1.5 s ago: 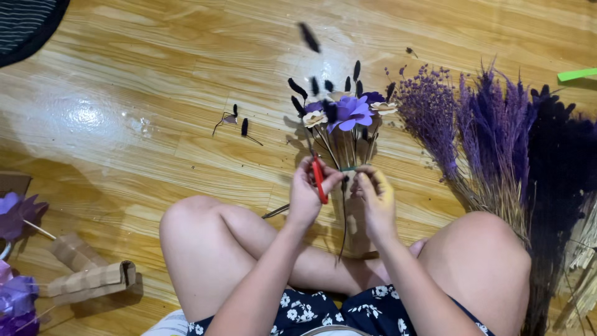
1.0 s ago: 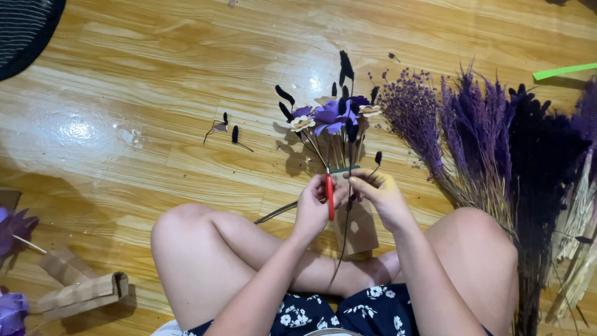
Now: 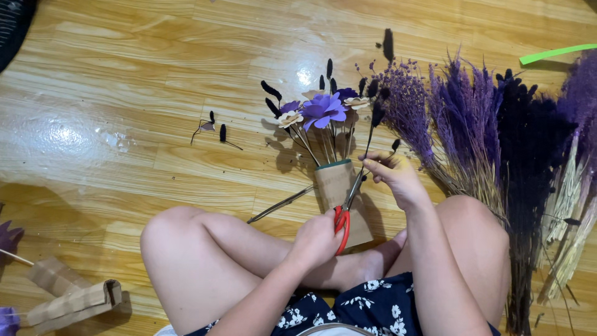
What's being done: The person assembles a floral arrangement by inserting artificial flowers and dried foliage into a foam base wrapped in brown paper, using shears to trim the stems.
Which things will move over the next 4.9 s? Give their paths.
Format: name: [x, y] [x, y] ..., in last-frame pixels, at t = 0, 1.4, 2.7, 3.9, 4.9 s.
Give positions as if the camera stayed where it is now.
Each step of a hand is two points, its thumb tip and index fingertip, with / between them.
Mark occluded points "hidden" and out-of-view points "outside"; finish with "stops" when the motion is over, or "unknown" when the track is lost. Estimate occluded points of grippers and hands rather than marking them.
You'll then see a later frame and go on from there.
red-handled shears: [344, 213] [266, 185] [230, 185] stops
flower arrangement in paper-wrapped foam base: [331, 156] [331, 156] [331, 156] [325, 163] [318, 172]
black bunny tail sprig: [377, 112] [382, 105] [232, 132] [229, 108] [251, 104]
thin black bunny tail sprig: [388, 157] [381, 198] stops
left hand: [345, 232]/[335, 232] [270, 204]/[260, 191] [260, 154]/[265, 150] [258, 144]/[263, 142] [260, 148]/[258, 147]
right hand: [364, 166]/[364, 161] [368, 156]/[369, 156] [378, 161]/[435, 144] [321, 211]/[336, 169] [322, 212]/[340, 164]

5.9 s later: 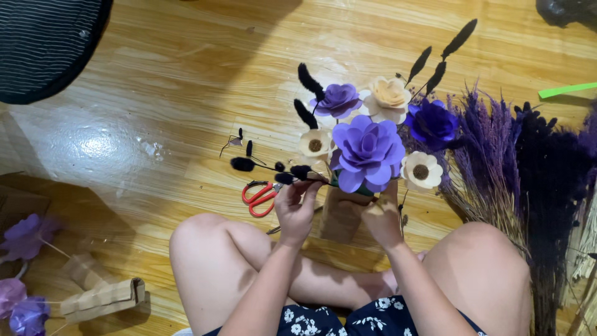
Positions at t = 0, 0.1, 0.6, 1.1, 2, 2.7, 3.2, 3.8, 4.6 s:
flower arrangement in paper-wrapped foam base: [359, 168] [361, 170] [345, 198] [346, 197] [351, 177] [358, 165] [360, 172] [359, 172] [353, 169]
black bunny tail sprig: [283, 171] [256, 163] [287, 127] [294, 128] [267, 132] [291, 179] [309, 175] [317, 176] [314, 178]
left hand: [321, 189]/[315, 189] [295, 180]/[294, 181] [255, 165]/[257, 163] [259, 166]/[265, 167] [297, 173]/[298, 170] [324, 189]/[321, 188] [333, 190]/[333, 186] [334, 191]/[333, 193] [337, 195]/[333, 196]
right hand: [345, 219]/[366, 196] [344, 218]/[366, 195] [340, 219]/[363, 192] [369, 234]/[391, 208] [328, 211]/[362, 174] [339, 199]/[371, 177] [344, 205]/[366, 184] [344, 206]/[367, 177] [350, 209]/[371, 175]

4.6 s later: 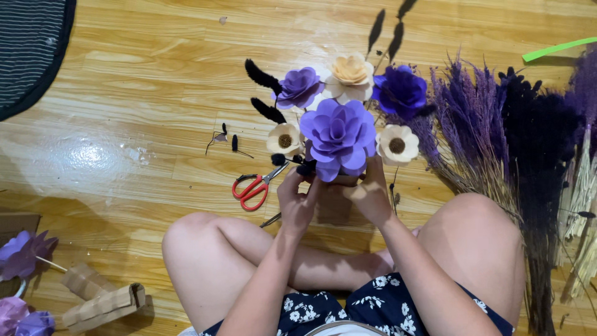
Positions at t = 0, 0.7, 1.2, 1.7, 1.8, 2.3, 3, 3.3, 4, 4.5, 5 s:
flower arrangement in paper-wrapped foam base: [338, 151] [330, 149] [332, 143] [333, 146] [333, 145] [334, 147] [348, 158] [347, 157] [354, 161] [350, 160] [343, 158]
black bunny tail sprig: [298, 164] [304, 133] [324, 148] [326, 150] [324, 149] [395, 168] [451, 160] [454, 159] [462, 160] [458, 159] [459, 151]
left hand: [323, 179]/[318, 180] [338, 197]/[309, 165] [340, 198]/[310, 169] [342, 197]/[315, 171] [344, 197]/[317, 171] [343, 196]/[315, 170] [347, 214]/[332, 178] [344, 212]/[326, 170] [350, 211]/[333, 170] [347, 210]/[327, 172] [345, 209]/[324, 167]
right hand: [338, 191]/[356, 155] [329, 188]/[353, 149] [337, 171]/[343, 169] [331, 175]/[338, 172] [332, 176]/[336, 174] [376, 174]/[359, 175] [381, 156]/[383, 155] [370, 162]/[375, 157] [380, 163]/[382, 156] [375, 167]/[377, 161] [363, 159]/[369, 149]

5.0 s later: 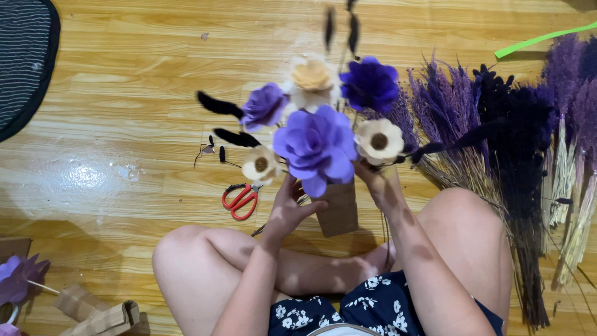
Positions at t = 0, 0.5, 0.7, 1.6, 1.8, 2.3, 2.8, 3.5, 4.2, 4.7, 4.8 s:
red-handled shears: [247, 195] [247, 195] [247, 195] [247, 195] [247, 195] [247, 195] [247, 195] [247, 195] [242, 193] [279, 210] [289, 209]
flower arrangement in paper-wrapped foam base: [324, 161] [322, 158] [323, 158] [323, 158] [323, 159] [313, 156] [306, 163] [300, 161] stops
black bunny tail sprig: [434, 147] [427, 116] [411, 103] [406, 119] [399, 116] [318, 119] stops
thin black bunny tail sprig: [386, 229] [386, 229] [386, 229] [386, 229] [386, 229] [386, 229] [369, 200] [355, 174] [354, 165] [339, 164] [336, 166]
left hand: [330, 211]/[308, 172] [328, 211]/[308, 173] [329, 212]/[309, 173] [329, 210]/[306, 168] [328, 209]/[303, 169] [322, 204]/[300, 176] [321, 191]/[298, 184] [271, 213]/[269, 216] [238, 213]/[230, 202] [283, 231]/[269, 207] [291, 230]/[276, 211]
right hand: [343, 162]/[348, 152] [385, 151]/[386, 148] [373, 155]/[376, 146] [350, 164]/[348, 159] [350, 167]/[345, 165] [383, 169]/[389, 156] [375, 213]/[381, 213] [356, 175]/[359, 166] [352, 166]/[354, 162] [340, 167]/[342, 166] [335, 173]/[338, 173]

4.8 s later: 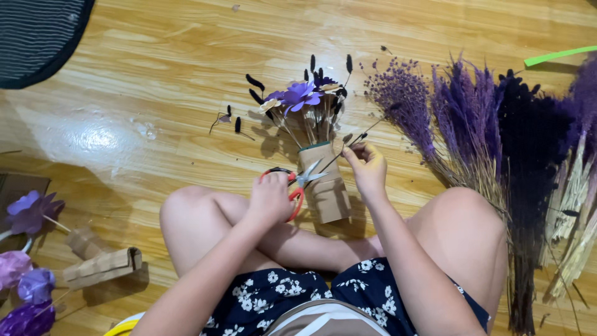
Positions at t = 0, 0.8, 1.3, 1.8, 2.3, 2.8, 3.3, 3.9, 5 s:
red-handled shears: [297, 184] [257, 178] [239, 175] [239, 175] [239, 175] [239, 175] [239, 175] [239, 175] [250, 177]
flower arrangement in paper-wrapped foam base: [314, 140] [314, 140] [314, 140] [317, 142] [323, 140] [325, 139] [328, 139] [327, 149] [321, 147]
thin black bunny tail sprig: [350, 144] [340, 143] [348, 137] [348, 122] [355, 97] [363, 107] [367, 113] [361, 125] [349, 121]
left hand: [295, 206]/[283, 186] [251, 183]/[259, 174] [303, 169]/[288, 174] [318, 166]/[306, 167] [325, 170]/[308, 161] [325, 167]/[310, 157] [327, 168]/[313, 158] [332, 173]/[315, 161] [259, 172]/[253, 167]
right hand: [346, 155]/[349, 156] [329, 161]/[331, 157] [341, 152]/[345, 148] [336, 146]/[353, 139] [339, 120]/[362, 119] [343, 128]/[362, 125] [343, 139]/[358, 135] [338, 145]/[353, 139] [538, 216]/[544, 216]

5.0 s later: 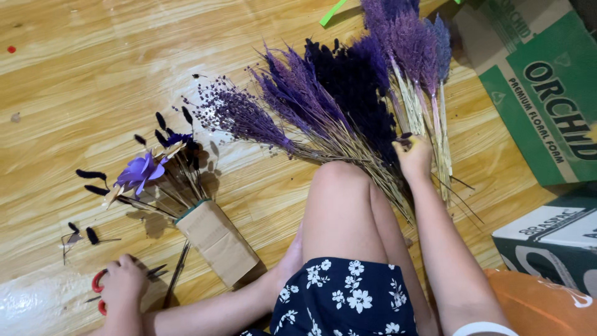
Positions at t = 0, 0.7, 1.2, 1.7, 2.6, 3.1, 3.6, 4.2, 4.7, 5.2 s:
red-handled shears: [131, 283] [134, 285] [134, 276] [137, 270] [124, 262] stops
left hand: [145, 267]/[138, 264] [124, 293]/[123, 293] [129, 280]/[119, 281] [132, 286]/[120, 278] [126, 280]/[121, 264] stops
right hand: [395, 148]/[400, 144] [409, 149]/[410, 137] [411, 152]/[413, 145] [400, 134]/[396, 128] [397, 107]/[398, 107] [391, 166]/[392, 164] [400, 157]/[402, 158] [399, 159]/[405, 160] [407, 159]/[408, 156] [416, 150]/[414, 146]

